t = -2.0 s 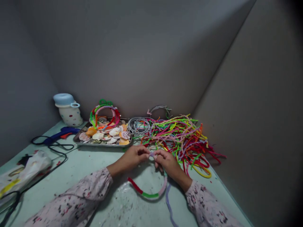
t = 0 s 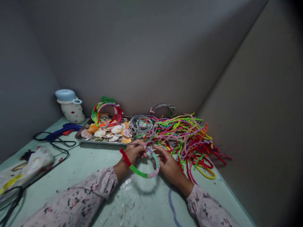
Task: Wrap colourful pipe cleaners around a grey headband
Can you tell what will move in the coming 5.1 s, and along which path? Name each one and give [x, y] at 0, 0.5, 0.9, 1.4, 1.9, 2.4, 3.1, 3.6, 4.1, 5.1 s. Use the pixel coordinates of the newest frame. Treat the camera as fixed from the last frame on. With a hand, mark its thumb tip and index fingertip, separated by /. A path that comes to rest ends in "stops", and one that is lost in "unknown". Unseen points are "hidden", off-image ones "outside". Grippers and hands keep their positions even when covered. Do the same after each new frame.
headband partly wrapped in colourful pipe cleaners: [151, 175] [168, 145] [170, 137] [172, 136] [172, 134] [172, 134] [172, 134] [173, 134] [173, 134] [168, 159]
light purple pipe cleaner: [150, 149] [152, 150] [153, 150] [154, 150] [154, 150] [154, 150] [155, 149] [155, 150] [155, 149] [151, 163]
left hand: [147, 147]/[145, 146] [148, 149]/[146, 148] [149, 149]/[147, 149] [150, 149]/[149, 149] [151, 149]/[149, 150] [150, 148]/[150, 150] [150, 148]/[150, 149] [151, 148]/[151, 150] [150, 148]/[150, 149] [151, 148]/[149, 158]
right hand: [155, 158]/[153, 148] [160, 152]/[156, 150] [160, 151]/[156, 150] [162, 150]/[158, 150] [162, 150]/[158, 152] [163, 149]/[158, 150] [163, 149]/[159, 151] [163, 149]/[159, 151] [163, 149]/[159, 151] [162, 153]/[158, 151]

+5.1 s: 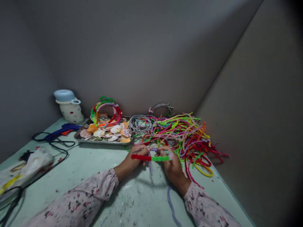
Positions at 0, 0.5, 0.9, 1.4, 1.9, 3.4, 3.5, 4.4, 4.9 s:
headband partly wrapped in colourful pipe cleaners: [167, 158] [169, 172] [171, 173] [172, 177] [173, 174] [171, 168] [169, 166] [168, 162] [168, 155]
light purple pipe cleaner: [151, 163] [150, 163] [150, 164] [152, 164] [151, 161] [152, 162] [151, 170] stops
left hand: [150, 147]/[148, 157] [151, 151]/[149, 159] [152, 154]/[148, 161] [154, 153]/[152, 158] [153, 155]/[151, 159] stops
right hand: [161, 152]/[157, 150] [156, 156]/[154, 152] [155, 156]/[154, 159] [157, 153]/[155, 157] [156, 154]/[155, 158] [156, 154]/[156, 158] [156, 155]/[154, 153] [153, 159]/[152, 156] [154, 155]/[152, 161]

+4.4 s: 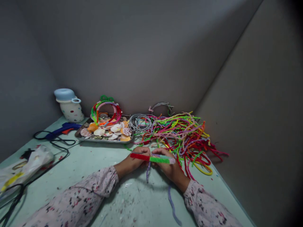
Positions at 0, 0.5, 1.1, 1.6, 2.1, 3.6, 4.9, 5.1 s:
headband partly wrapped in colourful pipe cleaners: [168, 161] [168, 154] [168, 155] [167, 149] [167, 152] [170, 134] [164, 131] [165, 131]
light purple pipe cleaner: [149, 168] [149, 167] [149, 167] [149, 165] [148, 166] [152, 158] [156, 151] [158, 152]
left hand: [152, 156]/[149, 161] [152, 155]/[149, 162] [154, 156]/[150, 160] [151, 153]/[149, 164] [150, 153]/[148, 165] [153, 156]/[152, 155] stops
right hand: [153, 158]/[152, 155] [154, 154]/[152, 159] [154, 153]/[152, 156] [153, 153]/[152, 161] [154, 155]/[151, 157] [155, 151]/[154, 151] [158, 151]/[156, 155] [158, 151]/[156, 155]

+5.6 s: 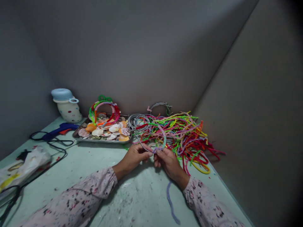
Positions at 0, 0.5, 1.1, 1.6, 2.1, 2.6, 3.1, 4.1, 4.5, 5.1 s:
light purple pipe cleaner: [156, 150] [156, 151] [156, 151] [155, 149] [155, 149] [155, 150] [157, 151] [152, 155] [150, 157] [151, 158]
left hand: [153, 154]/[152, 153] [154, 153]/[154, 152] [153, 153]/[153, 153] [153, 153]/[150, 152] [153, 152]/[152, 151] [153, 153]/[152, 152] [153, 152]/[152, 151] [149, 145]/[150, 155] [152, 149]/[149, 154] [153, 150]/[149, 155]

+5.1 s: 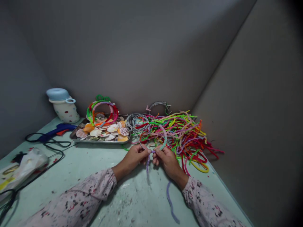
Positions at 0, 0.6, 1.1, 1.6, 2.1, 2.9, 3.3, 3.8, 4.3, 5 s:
left hand: [152, 150]/[148, 155] [152, 151]/[149, 155] [153, 152]/[149, 154] [153, 153]/[149, 154] [153, 154]/[148, 154] [152, 154]/[148, 154] [153, 154]/[150, 154] [153, 154]/[152, 156] [154, 155]/[153, 156] [155, 156]/[153, 157]

